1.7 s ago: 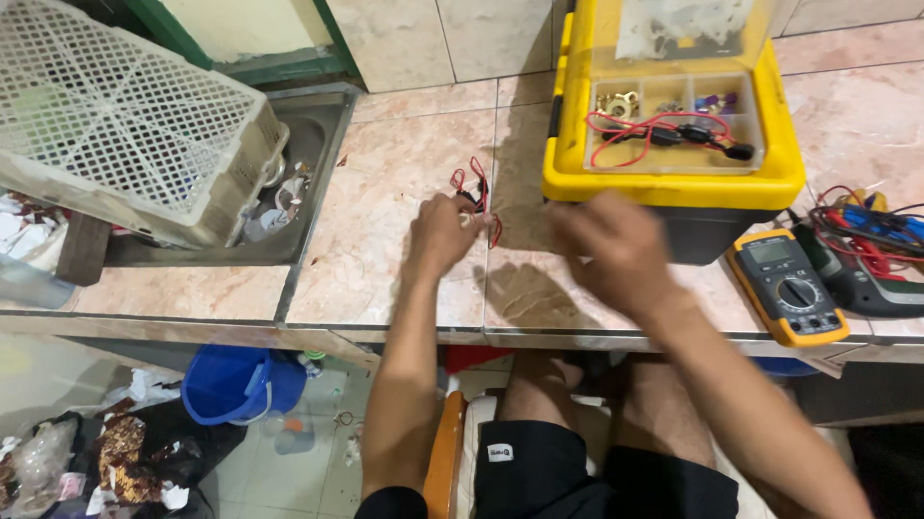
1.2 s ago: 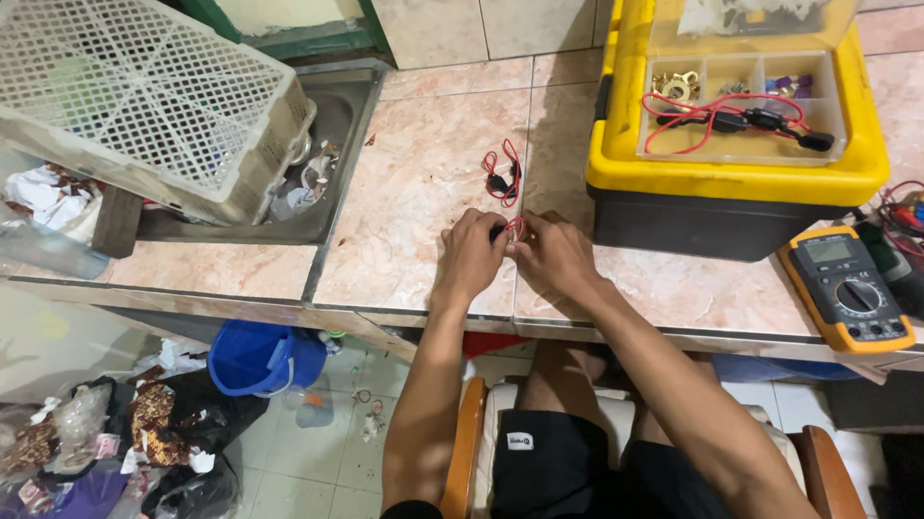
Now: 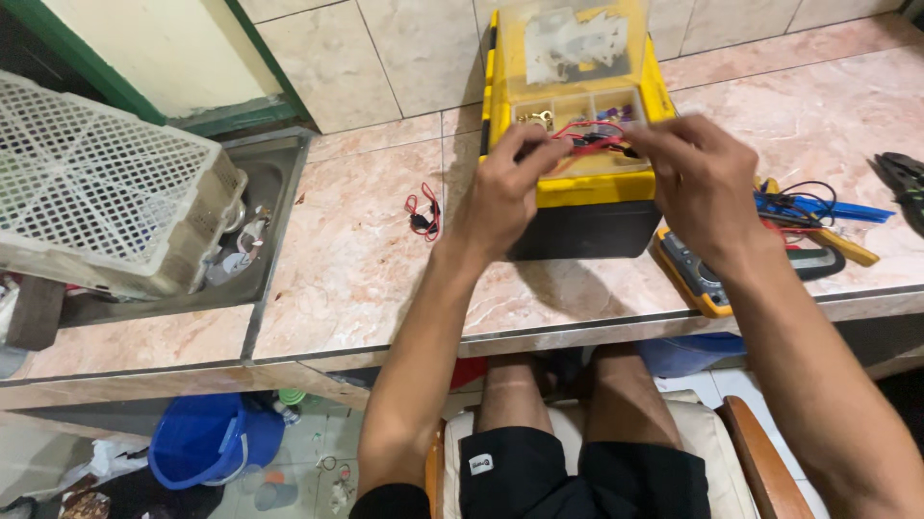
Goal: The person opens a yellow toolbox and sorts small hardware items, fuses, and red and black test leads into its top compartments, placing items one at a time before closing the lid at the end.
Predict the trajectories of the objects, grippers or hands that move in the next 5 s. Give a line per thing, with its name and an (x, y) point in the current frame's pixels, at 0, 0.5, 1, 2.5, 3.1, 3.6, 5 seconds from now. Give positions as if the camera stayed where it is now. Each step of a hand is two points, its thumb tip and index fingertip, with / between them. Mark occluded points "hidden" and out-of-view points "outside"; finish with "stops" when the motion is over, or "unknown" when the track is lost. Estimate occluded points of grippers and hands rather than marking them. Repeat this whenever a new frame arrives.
red wire with black fuse holder: (585, 134) (579, 143) (557, 138) (557, 138) (557, 138) hidden hidden
red wire with black fuse holder: (423, 216) (423, 216) (423, 216) (401, 231) (532, 115) (578, 133) (574, 150)
left hand: (528, 172)/(564, 145) (544, 158)/(553, 153) (499, 138)/(514, 120) (368, 234)/(363, 232) (499, 121)/(491, 113) (557, 142)/(556, 127) (564, 155)/(549, 128)
right hand: (657, 143)/(629, 128) (618, 161)/(622, 154) (606, 151)/(603, 119) (441, 243)/(448, 235) (610, 131)/(601, 117) (601, 142)/(603, 126) (620, 158)/(597, 141)

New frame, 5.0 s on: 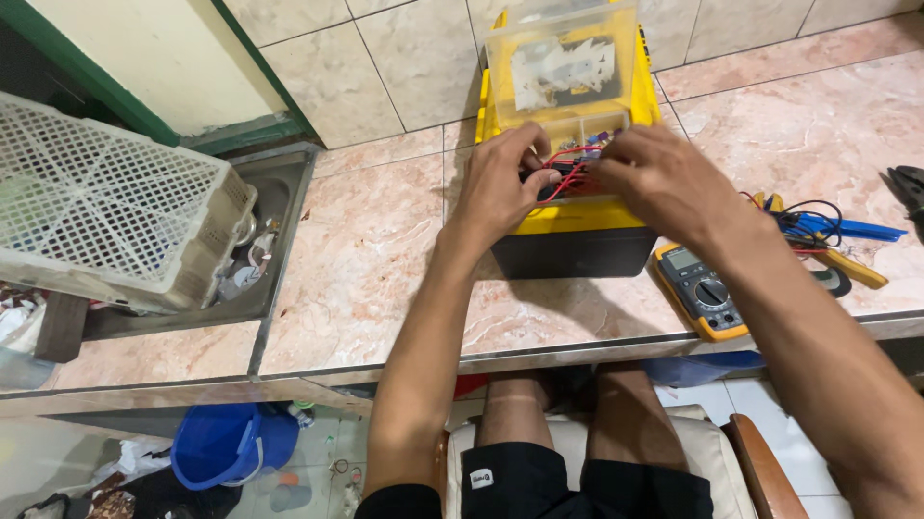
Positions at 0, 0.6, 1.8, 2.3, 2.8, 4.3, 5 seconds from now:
clear plastic compartment lid: (562, 68) (562, 68) (562, 68) (562, 68) (562, 68) (557, 147) (562, 159)
left hand: (555, 177)/(539, 150) (544, 195)/(538, 164) (518, 176)/(531, 165) (543, 191)/(541, 165) (538, 188)/(566, 154) (521, 190)/(512, 173) (522, 208)/(528, 176)
right hand: (614, 180)/(588, 163) (582, 204)/(585, 166) (612, 190)/(594, 181) (598, 188)/(591, 174) (609, 176)/(583, 152) (609, 186)/(594, 163) (598, 206)/(593, 181)

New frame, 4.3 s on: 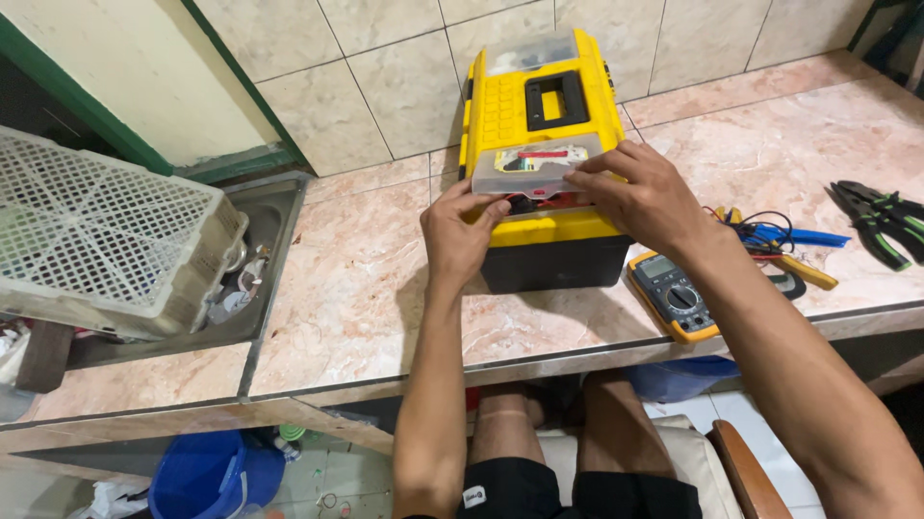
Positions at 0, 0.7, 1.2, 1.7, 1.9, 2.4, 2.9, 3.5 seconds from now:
yellow and black toolbox: (544, 159) (544, 159) (544, 159) (544, 159) (544, 159) (544, 159) (494, 129) (503, 115)
clear plastic compartment lid: (537, 166) (542, 177) (538, 172) (548, 172) (549, 172) (545, 169) (399, 159) (384, 129)
left hand: (505, 206)/(497, 191) (507, 222)/(512, 193) (503, 219)/(516, 198) (559, 248)/(545, 196) (555, 253)/(546, 198) (559, 236)/(533, 191) (364, 184)/(366, 167) (432, 169)/(410, 139)
right hand: (585, 201)/(571, 179) (576, 219)/(570, 196) (558, 222)/(545, 192) (564, 211)/(550, 187) (566, 211)/(551, 185) (576, 205)/(571, 172) (584, 114)/(609, 64) (595, 132)/(621, 82)

